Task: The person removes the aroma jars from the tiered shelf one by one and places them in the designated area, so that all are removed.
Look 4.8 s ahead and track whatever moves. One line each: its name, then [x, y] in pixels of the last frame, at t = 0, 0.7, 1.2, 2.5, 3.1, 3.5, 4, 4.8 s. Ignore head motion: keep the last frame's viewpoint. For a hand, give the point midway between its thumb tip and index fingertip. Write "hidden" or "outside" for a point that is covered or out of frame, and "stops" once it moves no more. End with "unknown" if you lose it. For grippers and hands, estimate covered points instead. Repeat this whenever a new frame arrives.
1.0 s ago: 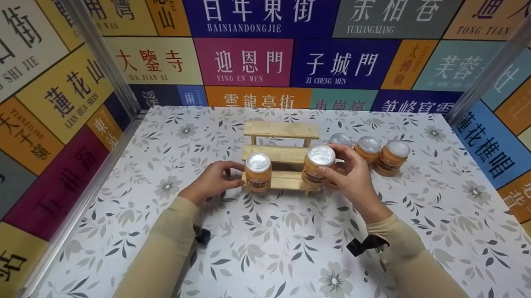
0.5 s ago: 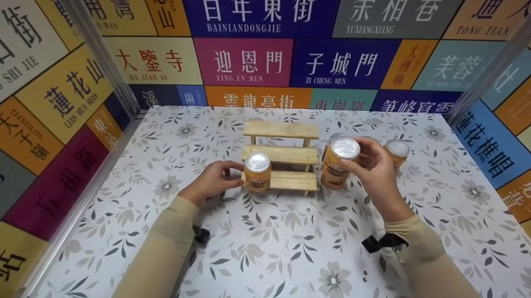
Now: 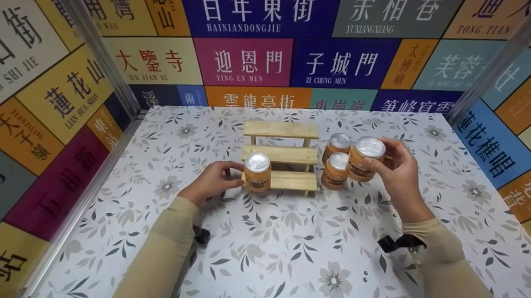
orange can with silver lid: [365, 159] [373, 165] [368, 171] stops
right hand: [375, 145] [385, 154] [381, 159] [370, 157] [328, 168] [299, 171] [280, 170] [263, 162]

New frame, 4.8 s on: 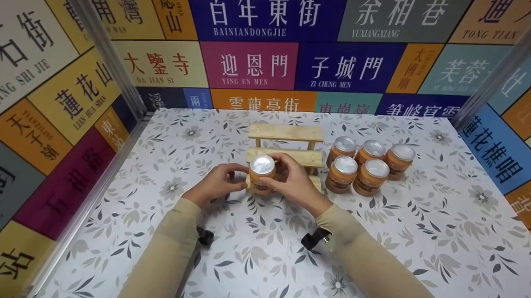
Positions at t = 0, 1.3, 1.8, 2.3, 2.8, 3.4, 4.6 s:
orange can with silver lid: [262, 175] [295, 176] [322, 180] [342, 178] [374, 171] [406, 164] [404, 179]
right hand: [268, 164] [300, 167] [328, 169] [349, 168] [382, 158] [414, 151] [413, 166]

